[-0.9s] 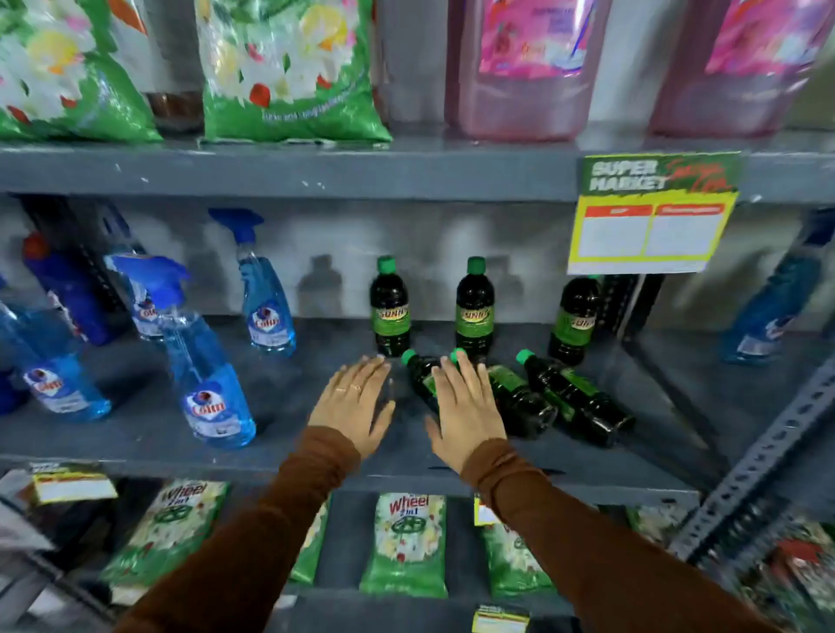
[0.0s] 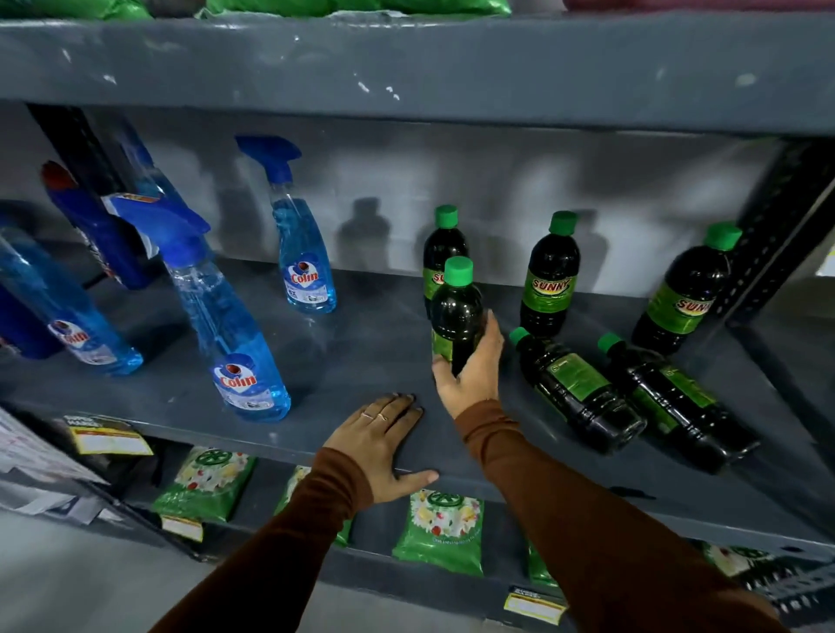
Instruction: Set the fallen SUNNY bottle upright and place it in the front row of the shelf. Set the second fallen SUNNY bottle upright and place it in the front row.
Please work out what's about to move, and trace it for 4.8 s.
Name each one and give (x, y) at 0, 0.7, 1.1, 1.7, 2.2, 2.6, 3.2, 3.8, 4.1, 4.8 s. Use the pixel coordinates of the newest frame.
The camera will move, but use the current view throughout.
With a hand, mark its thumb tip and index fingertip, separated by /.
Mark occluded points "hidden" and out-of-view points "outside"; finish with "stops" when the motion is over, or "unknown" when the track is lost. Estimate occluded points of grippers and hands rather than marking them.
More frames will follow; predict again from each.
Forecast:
dark SUNNY bottle with green cap: (457, 321) (455, 319) (445, 319) (439, 361) (427, 393) stops
dark SUNNY bottle with green cap: (577, 388) (577, 388) (577, 388) (577, 388) (577, 388) (580, 383) (573, 344) (575, 344) (570, 344) (583, 408)
left hand: (436, 464)/(411, 414) (436, 465)/(411, 414) (436, 462)/(410, 416) (416, 465)/(388, 442) (405, 491)/(388, 409) (418, 484)/(389, 419) (416, 463)/(381, 442) (416, 465)/(381, 443) (418, 466)/(381, 443) (422, 476)/(387, 412)
right hand: (425, 353)/(483, 315) (427, 367)/(484, 322) (425, 371)/(472, 319) (425, 420)/(450, 376) (417, 466)/(443, 395) (552, 395)/(562, 362) (531, 365)/(604, 342) (534, 377)/(618, 352) (523, 377)/(614, 358) (550, 467)/(604, 410)

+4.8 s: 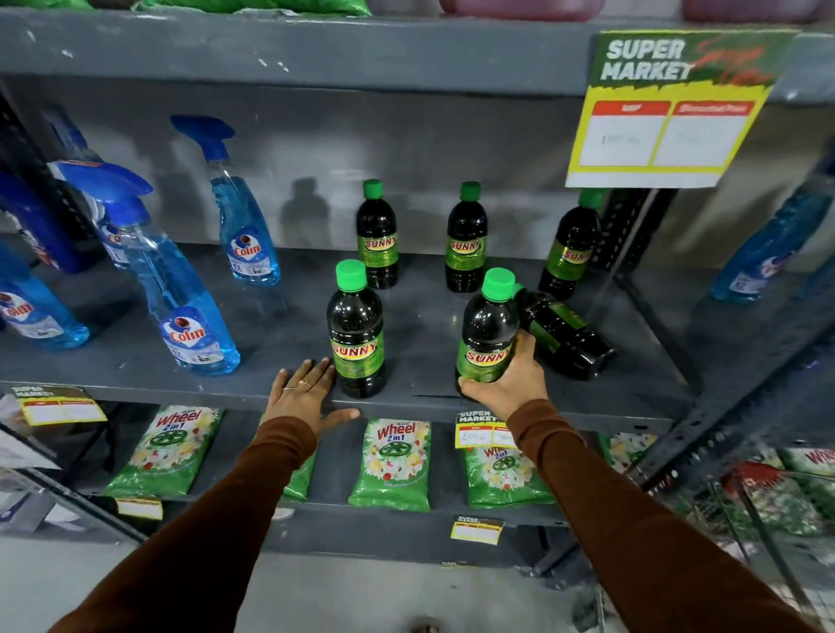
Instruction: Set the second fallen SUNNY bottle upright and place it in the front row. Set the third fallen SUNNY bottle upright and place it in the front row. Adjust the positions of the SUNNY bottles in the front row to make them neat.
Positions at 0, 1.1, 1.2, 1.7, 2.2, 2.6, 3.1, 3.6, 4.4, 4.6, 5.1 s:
dark SUNNY bottle with green cap: (562, 332) (555, 286) (569, 294) (583, 299) (589, 295) (595, 306) (615, 340) (618, 351) stops
left hand: (361, 406)/(331, 360) (362, 396)/(319, 403) (364, 397)/(319, 399) (366, 399)/(322, 383) (368, 403)/(327, 375) (367, 408)/(327, 365) (363, 406)/(333, 359) (368, 406)/(333, 360) (297, 346)/(338, 363) (337, 395)/(355, 415) (438, 356)/(473, 355)
right hand: (461, 382)/(503, 336) (536, 325)/(578, 297) (541, 328)/(589, 306) (544, 334)/(617, 316) (547, 317)/(633, 316) (564, 337)/(615, 326) (577, 371)/(632, 348) (577, 410)/(624, 390) (387, 392)/(388, 365) (448, 395)/(430, 403) (515, 378)/(504, 361)

